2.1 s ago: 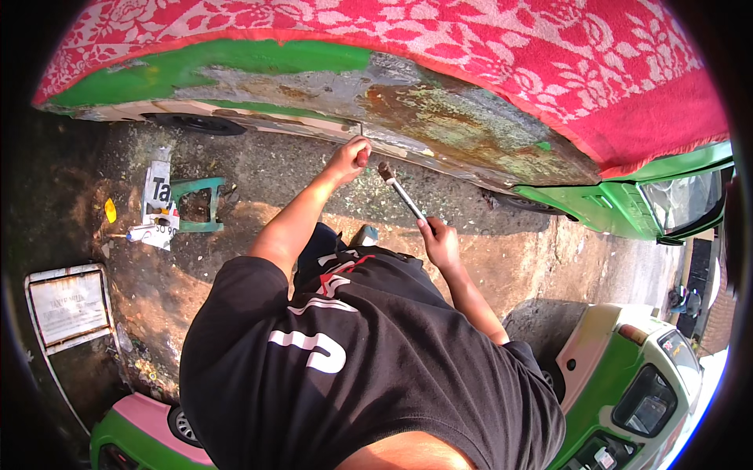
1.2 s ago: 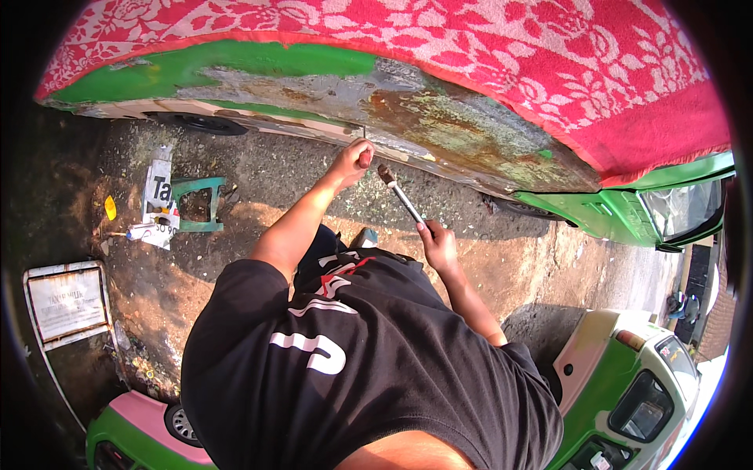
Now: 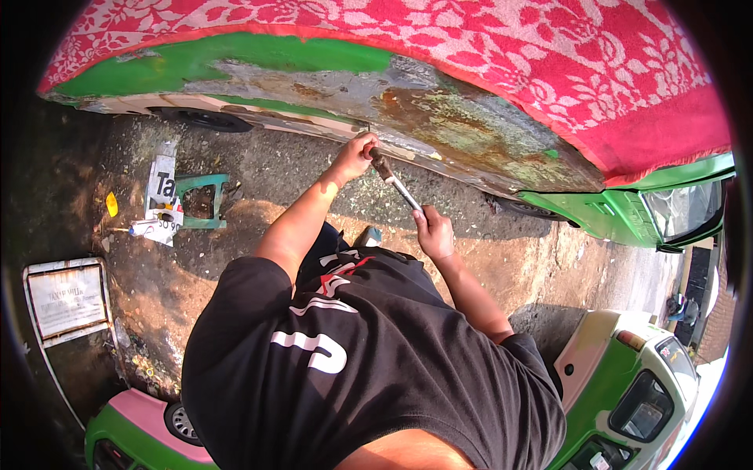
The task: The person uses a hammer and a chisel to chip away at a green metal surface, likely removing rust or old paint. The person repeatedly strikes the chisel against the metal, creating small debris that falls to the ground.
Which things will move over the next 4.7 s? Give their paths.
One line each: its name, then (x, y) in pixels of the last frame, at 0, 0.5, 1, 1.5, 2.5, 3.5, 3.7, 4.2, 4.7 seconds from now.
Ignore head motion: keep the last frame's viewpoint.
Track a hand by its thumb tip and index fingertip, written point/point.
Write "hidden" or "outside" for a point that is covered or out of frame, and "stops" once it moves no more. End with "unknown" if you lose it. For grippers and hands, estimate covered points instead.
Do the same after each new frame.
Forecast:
metal-handled hammer: (402, 192) (418, 192) (407, 197) (427, 191) (424, 196) stops
red-handled chisel: (368, 145) (369, 144) (372, 144) (370, 146) (383, 149) (382, 150) (385, 147) (380, 151) (367, 150)
left hand: (371, 152)/(374, 146) (373, 155)/(377, 147) (372, 154)/(377, 148) (373, 157)/(375, 153) (383, 160)/(385, 155) (382, 161)/(386, 155) (382, 158)/(388, 153) (379, 163)/(384, 156) (369, 161)/(380, 151)
right hand: (415, 210)/(418, 214) (428, 215)/(431, 223) (421, 214)/(423, 215) (436, 214)/(439, 222) (434, 220)/(437, 228) (432, 224)/(436, 229) (429, 222)/(431, 221) (432, 221)/(435, 227) (432, 224)/(435, 230)

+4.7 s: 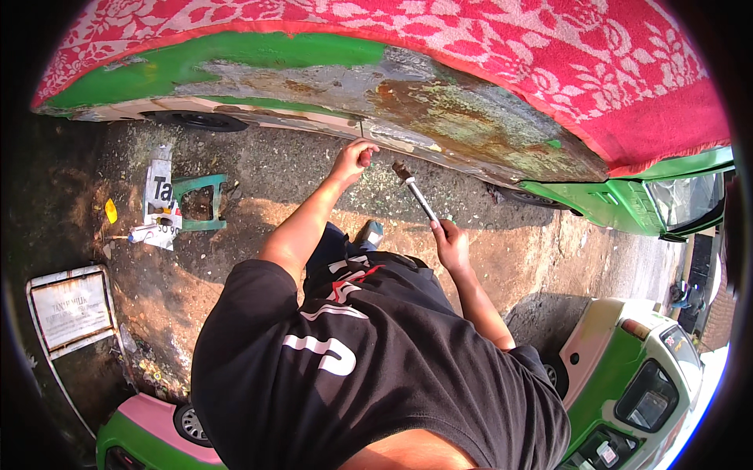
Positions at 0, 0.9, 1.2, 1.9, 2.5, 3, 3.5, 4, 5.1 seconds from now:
metal-handled hammer: (419, 197) (437, 206) (447, 222) (433, 228) (414, 232) (421, 239) (392, 218) (413, 212) (433, 196)
red-handled chisel: (364, 149) (384, 152) (391, 158) (402, 160) (384, 165) (387, 163) (393, 159) (397, 157) (398, 144)
left hand: (366, 160)/(376, 150) (383, 164)/(395, 160) (390, 166)/(409, 167) (398, 163)/(418, 170) (390, 183)/(390, 173) (391, 175)/(392, 170) (398, 174)/(400, 168) (402, 170)/(403, 164) (411, 156)/(409, 148)
right hand: (432, 223)/(436, 228) (443, 230)/(443, 236) (443, 246)/(438, 254) (422, 247)/(411, 251) (404, 252)/(393, 259) (399, 252)/(402, 242) (380, 238)/(380, 230) (397, 232)/(397, 224) (419, 218)/(418, 209)

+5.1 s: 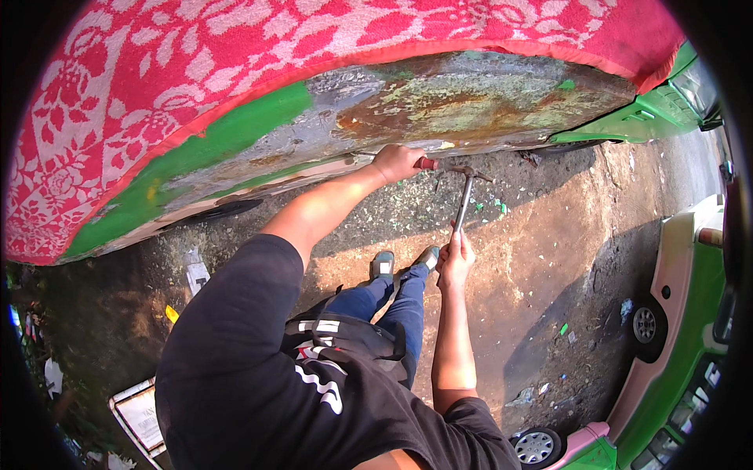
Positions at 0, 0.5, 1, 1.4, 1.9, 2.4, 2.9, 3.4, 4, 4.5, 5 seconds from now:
metal-handled hammer: (464, 202) (436, 196) (454, 229) (444, 232) (422, 239) (406, 233) (407, 238) (415, 238) (398, 235) (371, 230) (344, 237)
red-handled chisel: (405, 161) (391, 154) (379, 183) (368, 186) (362, 195) (362, 181) (353, 189) (343, 190) (350, 192) (348, 188) (345, 173)
left hand: (424, 167)/(418, 160) (412, 161)/(401, 157) (397, 187)/(382, 186) (382, 188)/(370, 190) (373, 210)/(362, 202) (374, 190)/(363, 185) (370, 187)/(359, 180) (354, 190)/(351, 183) (356, 194)/(355, 184) (352, 187)/(354, 179) (351, 174)/(352, 167)
right hand: (458, 233)/(454, 223) (438, 231)/(434, 221) (450, 263)/(448, 250) (443, 267)/(441, 254) (429, 276)/(429, 264) (418, 272)/(422, 255) (413, 273)/(419, 255) (422, 277)/(430, 261) (411, 273)/(420, 257) (389, 267)/(395, 247) (373, 260)/(366, 239)

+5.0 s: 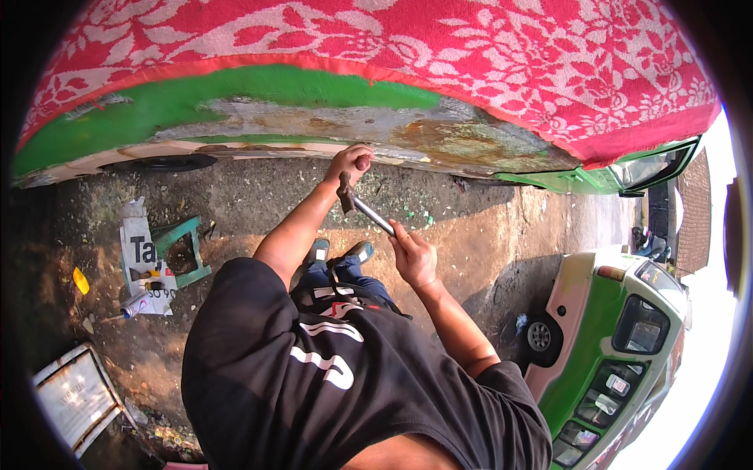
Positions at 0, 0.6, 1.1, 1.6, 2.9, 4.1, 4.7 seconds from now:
metal-handled hammer: (369, 214) (384, 203) (400, 196) (389, 228) (398, 229) (405, 226) (406, 204)
red-handled chisel: (361, 160) (362, 160) (361, 160) (359, 178) (364, 177) (375, 171) (382, 157)
left hand: (366, 163)/(371, 157) (369, 162)/(372, 156) (368, 162)/(370, 155) (363, 180)/(368, 174) (366, 178)/(373, 171) (376, 176)/(383, 168) (380, 159)/(386, 156)
right hand: (392, 238)/(392, 219) (401, 227)/(402, 209) (405, 222)/(409, 205) (403, 257)/(406, 240) (412, 258)/(415, 245) (411, 250)/(415, 235) (414, 237)/(421, 220)

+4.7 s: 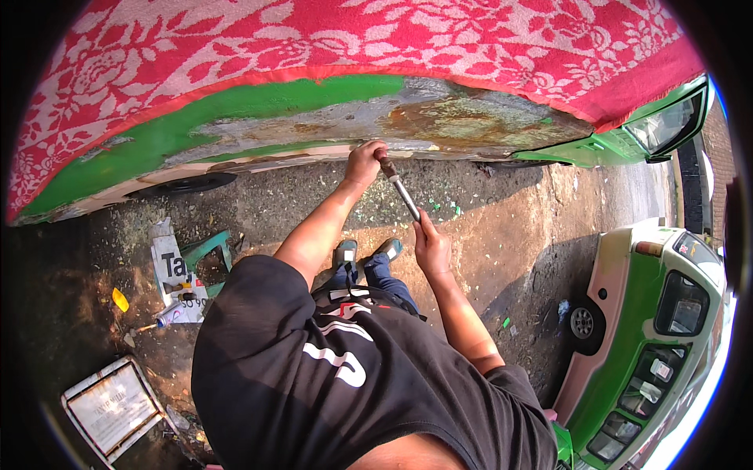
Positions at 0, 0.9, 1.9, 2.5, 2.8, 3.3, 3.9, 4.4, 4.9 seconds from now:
metal-handled hammer: (404, 194) (424, 207) (440, 225) (448, 235) (444, 228) (429, 222) (433, 217) (448, 229) (428, 218)
red-handled chisel: (379, 152) (376, 171) (394, 173) (407, 176) (401, 176) (404, 174) (407, 170) (405, 174) (403, 175)
left hand: (378, 153)/(383, 150) (375, 176)/(383, 165) (398, 179)/(408, 175) (411, 187)/(412, 181) (404, 186)/(406, 180) (408, 184)/(410, 177) (409, 179)/(413, 172) stops
right hand: (417, 226)/(422, 209) (433, 235)/(437, 224) (441, 254)/(446, 244) (437, 256)/(438, 249) (435, 247)/(428, 240) (420, 241)/(413, 233) (427, 238)/(420, 230) (438, 247)/(432, 240) (426, 235)/(418, 229)

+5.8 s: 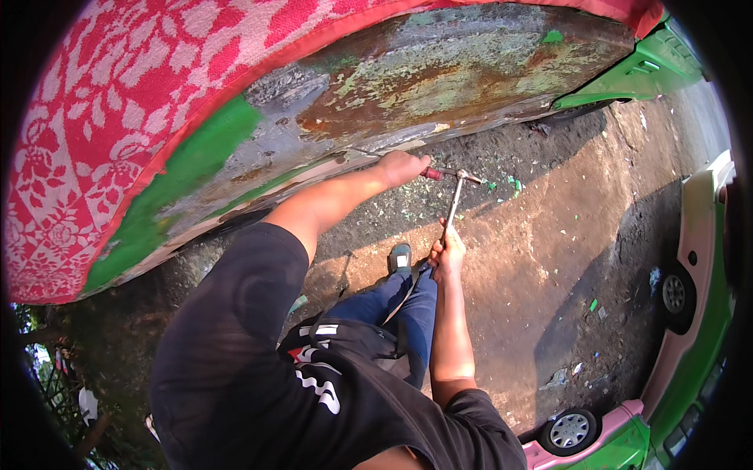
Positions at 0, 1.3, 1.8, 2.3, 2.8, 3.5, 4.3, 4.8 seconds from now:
metal-handled hammer: (454, 204) (477, 214) (482, 213) (479, 207) (483, 202) (484, 213) (476, 217) (458, 222)
red-handled chisel: (409, 167) (412, 167) (412, 163) (415, 159) (404, 164) (409, 171) (386, 178) (368, 187)
left hand: (417, 169)/(419, 165) (419, 170)/(424, 167) (419, 166)/(424, 161) (419, 164)/(425, 158) (414, 169)/(418, 161) (419, 179)/(425, 174) (408, 192)/(389, 185) (386, 192)/(369, 192)
right hand: (452, 227)/(443, 220) (464, 241)/(459, 229) (467, 239)/(461, 228) (469, 236)/(462, 226) (475, 234)/(471, 222) (475, 242)/(471, 230) (469, 247)/(462, 237) (457, 258)/(452, 247)

